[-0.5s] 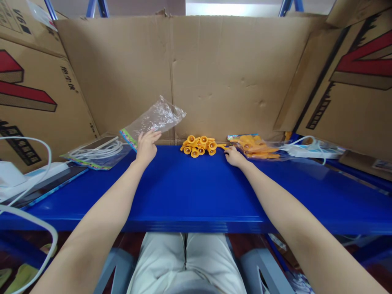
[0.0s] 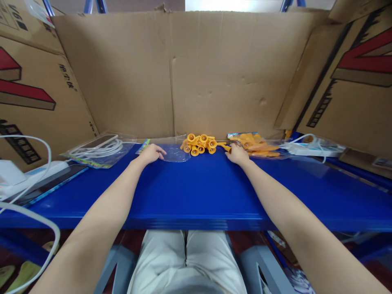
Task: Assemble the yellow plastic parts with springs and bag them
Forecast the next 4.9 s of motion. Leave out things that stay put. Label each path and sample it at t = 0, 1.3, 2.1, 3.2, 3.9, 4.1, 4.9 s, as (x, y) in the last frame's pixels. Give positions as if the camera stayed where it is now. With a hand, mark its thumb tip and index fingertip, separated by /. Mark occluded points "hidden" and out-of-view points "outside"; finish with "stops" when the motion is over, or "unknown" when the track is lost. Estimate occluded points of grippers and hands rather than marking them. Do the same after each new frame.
clear plastic bag with colorful header: (165, 151) (157, 151) (152, 149) (148, 156) (161, 157) (163, 157) (176, 151)
yellow plastic toy pipe with brown end: (225, 146) (190, 154) (189, 159) (191, 155) (184, 157) (184, 156) (188, 149)
left hand: (157, 156)/(166, 155) (152, 157)/(152, 157) (174, 156)/(169, 152) (182, 155)/(181, 158) (153, 150)/(144, 148) (157, 147)/(152, 144) (158, 148)/(160, 144)
right hand: (226, 152)/(230, 146) (198, 158)/(195, 151) (198, 164)/(194, 157) (193, 159)/(191, 154) (191, 161)/(189, 154) (191, 160)/(189, 154) (193, 155)/(193, 147)

